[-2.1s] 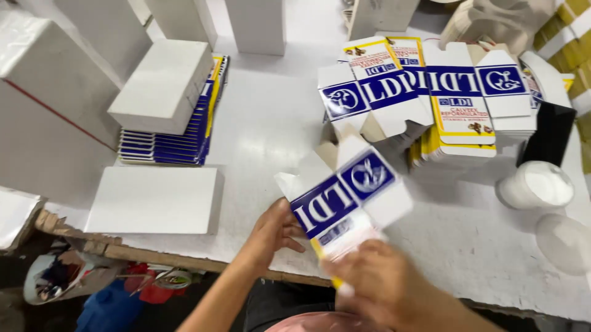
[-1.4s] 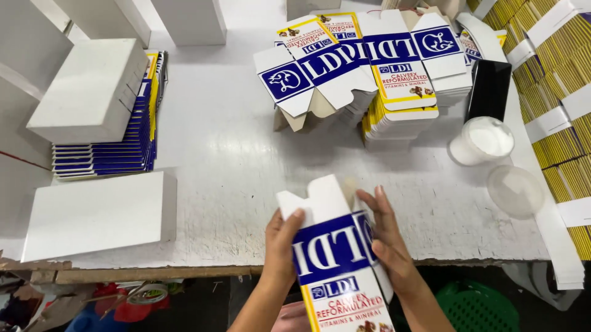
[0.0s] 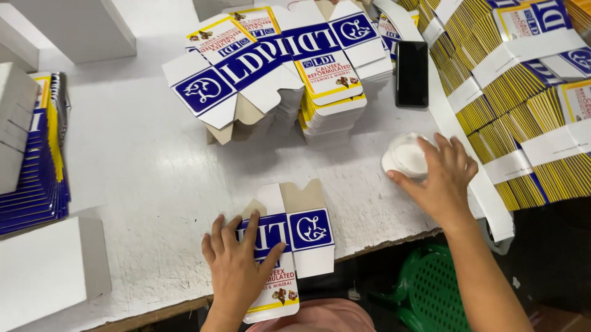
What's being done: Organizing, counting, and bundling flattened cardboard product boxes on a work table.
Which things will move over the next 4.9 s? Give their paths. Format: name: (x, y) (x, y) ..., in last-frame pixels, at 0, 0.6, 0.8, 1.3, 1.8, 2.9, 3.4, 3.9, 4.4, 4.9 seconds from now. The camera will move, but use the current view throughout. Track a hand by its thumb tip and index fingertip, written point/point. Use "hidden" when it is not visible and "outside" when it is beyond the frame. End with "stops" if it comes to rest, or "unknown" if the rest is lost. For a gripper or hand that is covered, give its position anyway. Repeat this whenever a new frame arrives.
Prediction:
blue and yellow LDI carton: (280, 247) (280, 248) (283, 251) (287, 254) (281, 253) (271, 271) (274, 274) (238, 310) hidden hidden
blue and yellow LDI carton: (233, 74) (233, 74) (233, 74) (233, 74) (233, 74) (233, 74) (243, 121) (294, 254) (274, 264) (277, 252)
left hand: (283, 248)/(254, 217) (282, 248)/(253, 217) (284, 251)/(255, 219) (288, 253)/(253, 223) (288, 252)/(250, 225) (276, 250)/(271, 224) (272, 249)/(273, 223) (262, 251)/(269, 245) (232, 244)/(238, 216) (257, 248)/(232, 221)
right hand: (391, 175)/(427, 137) (399, 183)/(412, 161) (417, 183)/(419, 170) (333, 206)/(324, 197) (287, 228)/(267, 217) (289, 212)/(289, 173) (297, 126)/(283, 106) (335, 174)/(342, 131) (304, 236)/(307, 187) (307, 223)/(318, 178)

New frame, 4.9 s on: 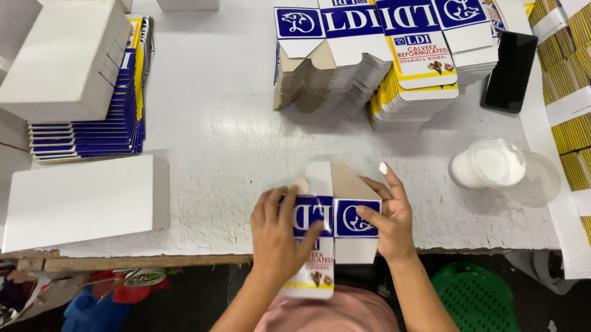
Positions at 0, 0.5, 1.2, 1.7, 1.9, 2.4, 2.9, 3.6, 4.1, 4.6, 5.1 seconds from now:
blue and yellow LDI carton: (325, 229) (324, 232) (327, 244) (314, 241) (320, 242) (321, 242) (287, 264) hidden hidden hidden hidden
blue and yellow LDI carton: (432, 33) (432, 33) (432, 33) (432, 33) (432, 33) (437, 34) (335, 211) (320, 234) (318, 228) (313, 232) (316, 252)
left hand: (309, 220)/(289, 188) (324, 233)/(295, 200) (309, 217)/(297, 201) (289, 196)/(285, 192) (319, 215)/(320, 196) (330, 226)/(339, 205) (293, 207)/(307, 212) (289, 200)/(291, 199) (319, 228)/(287, 195) (319, 230)/(286, 198) (296, 211)/(298, 207)
right hand: (361, 209)/(381, 166) (376, 201)/(365, 185) (379, 200)/(400, 171) (347, 191)/(350, 163) (347, 190)/(357, 157) (417, 75)/(488, 19) (361, 266)/(367, 201) (345, 213)/(354, 182) (362, 199)/(360, 176) (313, 213)/(305, 192) (371, 199)/(376, 170)

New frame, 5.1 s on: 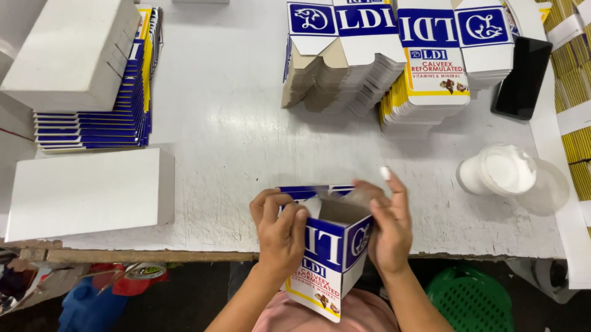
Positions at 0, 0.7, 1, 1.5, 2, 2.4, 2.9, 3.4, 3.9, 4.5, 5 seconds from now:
blue and yellow LDI carton: (328, 251) (324, 243) (323, 249) (291, 277) (291, 277) (291, 277) hidden hidden hidden hidden hidden
blue and yellow LDI carton: (451, 42) (455, 42) (453, 45) (348, 195) (317, 242) (328, 231) (330, 224) (337, 224) (337, 226) (329, 229) (339, 245)
left hand: (303, 208)/(305, 204) (321, 222)/(332, 200) (327, 225)/(333, 200) (306, 226)/(307, 188) (271, 194)/(286, 182) (298, 205)/(289, 184) (331, 231)/(294, 182) (333, 230)/(297, 184) (335, 233)/(299, 191) (336, 234)/(296, 193) (330, 222)/(316, 204)
right hand: (380, 199)/(386, 170) (417, 91)/(497, 39) (416, 94)/(507, 32) (366, 272)/(388, 197) (352, 218)/(367, 168) (357, 209)/(384, 162) (478, 184)/(522, 159) (479, 195)/(498, 178) (407, 201)/(402, 184) (331, 207)/(319, 188) (409, 205)/(421, 180)

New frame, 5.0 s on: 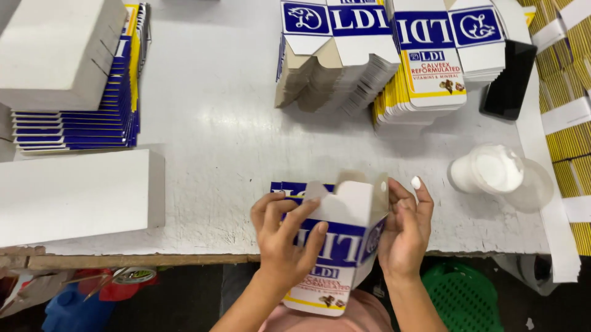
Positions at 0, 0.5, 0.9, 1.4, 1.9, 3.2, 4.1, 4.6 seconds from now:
blue and yellow LDI carton: (334, 247) (325, 253) (323, 242) (327, 235) (283, 269) hidden hidden hidden
blue and yellow LDI carton: (447, 44) (447, 44) (447, 44) (460, 28) (345, 237) (333, 228) (332, 228) (329, 244)
left hand: (324, 224)/(311, 206) (307, 215)/(303, 216) (329, 220)/(332, 206) (340, 229)/(349, 203) (298, 203)/(310, 219) (332, 226)/(302, 188) (328, 226)/(296, 195) (305, 204)/(303, 206)
right hand: (402, 205)/(413, 180) (366, 208)/(371, 174) (352, 193)/(366, 162) (443, 73)/(520, 30) (376, 222)/(395, 167) (372, 202)/(391, 166) (346, 205)/(347, 181) (371, 197)/(375, 173)

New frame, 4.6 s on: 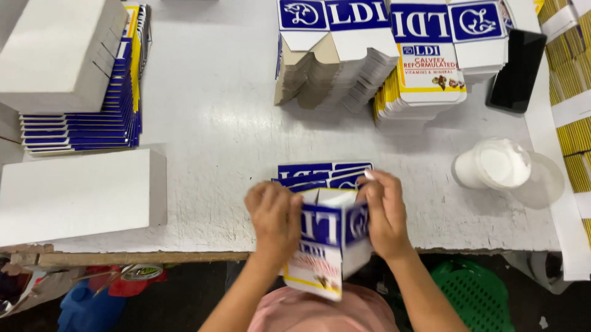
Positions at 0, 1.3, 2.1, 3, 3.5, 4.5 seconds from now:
blue and yellow LDI carton: (328, 240) (273, 266) hidden hidden hidden hidden
blue and yellow LDI carton: (443, 41) (325, 222) (331, 216) (327, 218) (328, 225) (307, 253)
blue and yellow LDI carton: hidden (443, 37) (443, 37) (443, 37) (443, 37) (346, 188)
left hand: (303, 200)/(301, 202) (291, 204)/(302, 198) (330, 218)/(297, 179) (326, 218)/(291, 187) (307, 193)/(300, 192) (308, 200)/(319, 185)
right hand: (369, 193)/(374, 168) (366, 204)/(381, 150) (366, 192)/(386, 154) (354, 197)/(365, 165) (366, 180)/(370, 157) (359, 256)/(393, 184)

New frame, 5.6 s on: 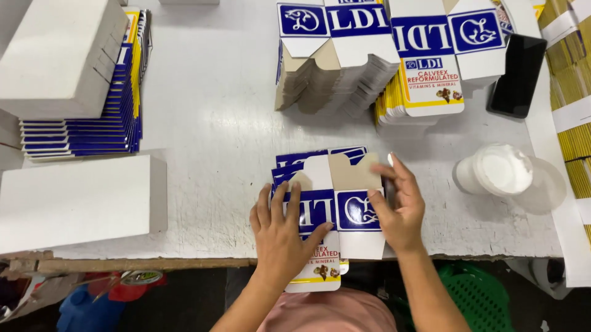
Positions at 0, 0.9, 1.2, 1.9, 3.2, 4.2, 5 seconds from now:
blue and yellow LDI carton: (329, 223) (326, 222) (327, 224) (340, 257) (297, 268) hidden hidden
blue and yellow LDI carton: (443, 52) (443, 52) (443, 52) (443, 52) (334, 209) (338, 218) (337, 216)
left hand: (328, 226)/(295, 186) (324, 224)/(287, 189) (326, 225)/(287, 191) (312, 208)/(313, 203) (301, 200)/(316, 200) (340, 225)/(301, 179) (333, 226)/(295, 182)
right hand: (368, 192)/(384, 158) (315, 199)/(302, 176) (317, 193)/(308, 172) (384, 196)/(397, 164) (361, 266)/(375, 200) (388, 195)/(411, 160) (480, 195)/(500, 177)

